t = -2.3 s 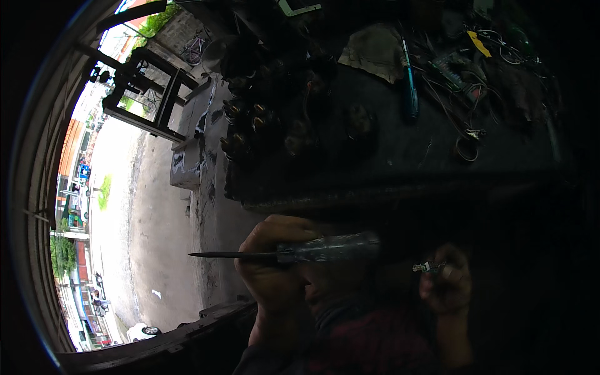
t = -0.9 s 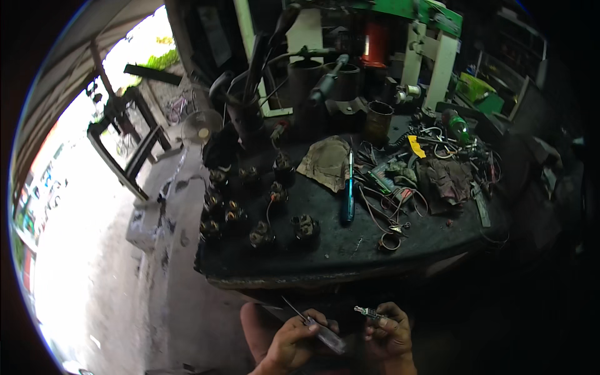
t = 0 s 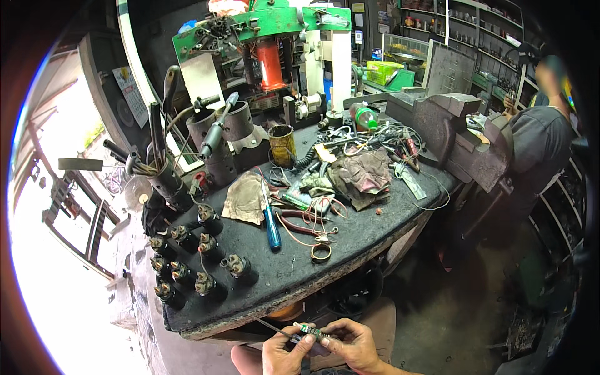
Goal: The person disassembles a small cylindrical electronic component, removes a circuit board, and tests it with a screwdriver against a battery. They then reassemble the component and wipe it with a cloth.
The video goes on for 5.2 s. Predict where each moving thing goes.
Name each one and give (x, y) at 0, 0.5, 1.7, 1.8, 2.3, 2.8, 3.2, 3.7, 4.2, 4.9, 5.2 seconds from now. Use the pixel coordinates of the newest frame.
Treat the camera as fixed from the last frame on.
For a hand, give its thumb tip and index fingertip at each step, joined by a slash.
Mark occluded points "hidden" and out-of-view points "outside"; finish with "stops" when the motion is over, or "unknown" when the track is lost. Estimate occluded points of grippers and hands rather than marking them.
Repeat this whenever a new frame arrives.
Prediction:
clear-handled tester probe: (302, 341) (312, 343) (295, 196) (294, 186) (298, 195) (309, 181) (305, 186) (305, 183) (304, 183) (292, 206) (279, 213)
green display circuit board with springs: (312, 331) (318, 329) (296, 184) (296, 173) (300, 183) (308, 170) (303, 174) (301, 172) (302, 169) (291, 195) (282, 202)
plastic bottle with green cap and label: (364, 115) (364, 115) (364, 110) (365, 99) (371, 113) (362, 111) (353, 102) (353, 99) (349, 97) (387, 98) (385, 103)
left hand: (313, 335)/(311, 324) (319, 331)/(321, 328) (276, 182)/(293, 187) (277, 170)/(295, 175) (284, 180)/(296, 185) (289, 169)/(298, 178) (286, 176)/(295, 184) (286, 173)/(293, 182) (287, 171)/(301, 173) (272, 193)/(280, 196) (272, 200)/(284, 204)
right hand: (323, 342)/(323, 329) (363, 328)/(360, 314) (367, 91)/(359, 102) (374, 80)/(357, 91) (388, 82)/(367, 93) (378, 84)/(358, 90) (370, 76)/(350, 81) (369, 74)/(351, 78) (369, 70)/(349, 76) (383, 79)/(379, 94) (383, 102)/(388, 98)

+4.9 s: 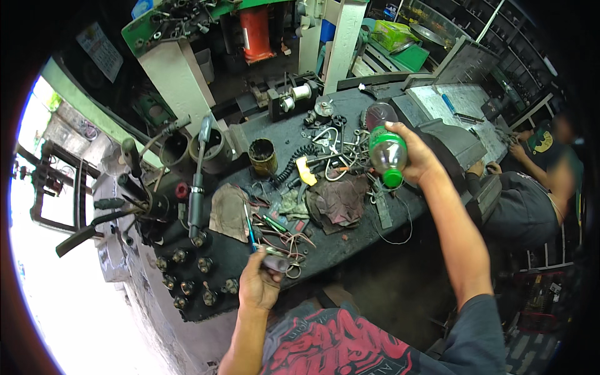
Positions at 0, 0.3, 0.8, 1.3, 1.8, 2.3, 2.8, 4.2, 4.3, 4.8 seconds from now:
clear-handled tester probe: (273, 262) (262, 264) (271, 275) (279, 252) (295, 258) (286, 293) (267, 331) stops
green display circuit board with springs: (272, 251) (264, 252) (273, 260) (277, 236) (287, 237) (280, 279) (308, 331) (280, 324) stops
plastic bottle with green cap and label: (385, 143) (383, 118) (361, 94) (362, 96) (363, 89) stops
left hand: (256, 249)/(263, 251) (256, 251)/(266, 253) (260, 259)/(274, 258) (265, 236)/(281, 235) (277, 238)/(292, 237) (279, 283)/(286, 275) (262, 336)/(263, 322) (266, 335)/(258, 325) stops
right hand: (389, 120)/(378, 132) (381, 123)/(389, 107) (367, 99)/(359, 92) (371, 99)/(359, 91) (334, 134)/(329, 123) (299, 301)/(297, 278) (323, 337)/(322, 329) (290, 328)/(291, 317) stops

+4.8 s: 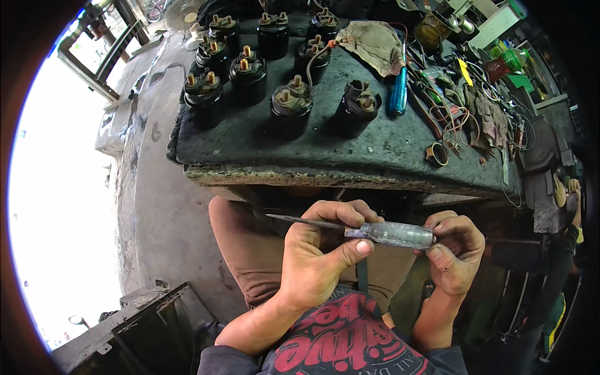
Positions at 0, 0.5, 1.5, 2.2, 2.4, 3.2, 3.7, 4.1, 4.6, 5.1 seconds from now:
clear-handled tester probe: (377, 232) (376, 235) (368, 232) (371, 239) (361, 233) (314, 260) (332, 256) (282, 254) (291, 259) (295, 264)
green display circuit board with springs: (405, 235) (406, 239) (405, 237) (400, 244) (413, 243) (428, 246) (426, 241) (426, 236) (416, 243) (416, 244)
left hand: (374, 248)/(357, 219) (372, 250)/(354, 225) (357, 244)/(351, 210) (350, 231)/(352, 234) (324, 208)/(339, 225) (307, 216)/(317, 250) (324, 226)/(324, 241) (276, 221)/(276, 249) (284, 218)/(287, 256) (292, 226)/(293, 248)
right hand: (431, 254)/(437, 228) (433, 260)/(439, 233) (436, 258)/(446, 232) (423, 261)/(433, 237) (441, 260)/(451, 236) (457, 258)/(461, 236) (453, 251)/(456, 234) (450, 247)/(451, 227) (441, 254)/(445, 235) (440, 257)/(444, 238)

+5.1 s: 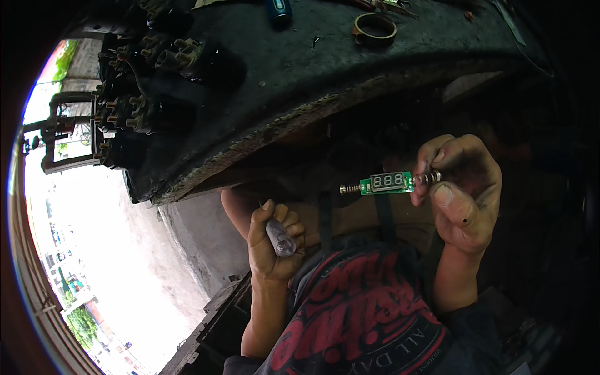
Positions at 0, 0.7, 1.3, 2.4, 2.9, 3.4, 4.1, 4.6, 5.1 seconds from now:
clear-handled tester probe: (279, 237) (278, 234) (276, 232) (284, 226) (265, 218) (296, 188) (278, 173) (260, 168) (285, 178)
green display circuit board with springs: (387, 183) (387, 186) (392, 183) (392, 183) (389, 182) (446, 158) (452, 167) (449, 164) (413, 131)
left hand: (261, 200)/(272, 222) (247, 222)/(272, 207) (250, 218)/(281, 192) (257, 223)/(271, 187) (238, 217)/(261, 189) (297, 196)/(281, 182) (276, 185)/(247, 152) (259, 182)/(224, 148) (286, 182)/(259, 152)
right hand: (439, 193)/(439, 157) (440, 195)/(438, 157) (441, 191)/(440, 157) (441, 192)/(440, 157) (439, 190)/(436, 156) (483, 173)/(485, 146) (483, 182)/(484, 156) (480, 179)/(483, 157) (448, 153)/(462, 123)

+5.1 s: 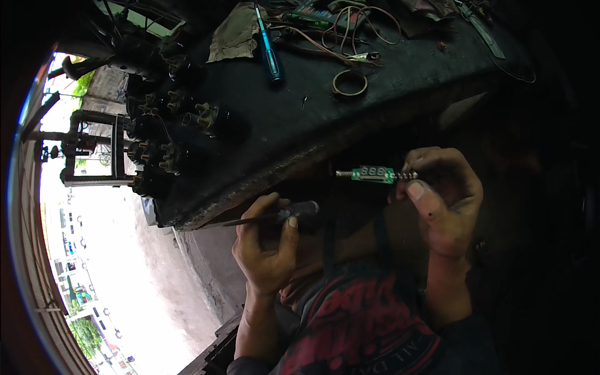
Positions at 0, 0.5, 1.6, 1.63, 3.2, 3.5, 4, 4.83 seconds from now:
clear-handled tester probe: (284, 214) (247, 212) (259, 221) (258, 222) (202, 225) (207, 223) (252, 195) (261, 201)
green display circuit board with springs: (373, 173) (261, 119) stops
stained beige cloth: (235, 35) (235, 35) (225, 39) (225, 38) (269, 243) (297, 254) (336, 235) (321, 241)
left hand: (286, 216)/(264, 193) (240, 217)/(213, 196) (259, 221)/(236, 203) (254, 220)/(231, 203) (180, 239)/(172, 196) (187, 230)/(179, 197) (239, 198)/(226, 180) (246, 204)/(231, 186)
right hand: (409, 187)/(418, 160) (275, 139)/(271, 129) (233, 37)/(236, 32) (231, 31)/(235, 27) (298, 252)/(284, 228) (307, 244)/(280, 222) (323, 199)/(307, 185) (324, 209)/(314, 192)

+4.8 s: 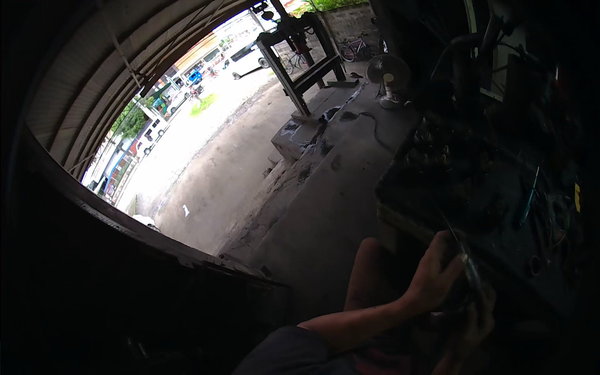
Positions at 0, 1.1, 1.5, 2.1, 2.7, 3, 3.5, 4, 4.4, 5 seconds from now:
clear-handled tester probe: (469, 266) (465, 268) (458, 259) (458, 272) (450, 264) (451, 265) (455, 272) (457, 271) (458, 275) (470, 275)
stained beige cloth: (452, 314) (456, 307) (443, 309) (445, 310) (446, 311) (446, 315) (440, 326) (447, 321) (448, 324) (456, 321)
left hand: (463, 258)/(462, 239) (462, 264)/(460, 245) (455, 255)/(453, 237) (455, 265)/(453, 249) (448, 263)/(450, 245) (449, 264)/(451, 243) (456, 280)/(459, 246) (457, 283)/(462, 255) (461, 281)/(462, 250) (471, 292)/(472, 267)
right hand: (474, 302)/(476, 289) (475, 293)/(479, 287) (475, 293)/(476, 282) (474, 312)/(473, 300) (451, 307)/(465, 300) (453, 306)/(468, 297) (454, 311)/(463, 306) (455, 311)/(465, 307) (446, 312)/(458, 307) (455, 316)/(472, 312)

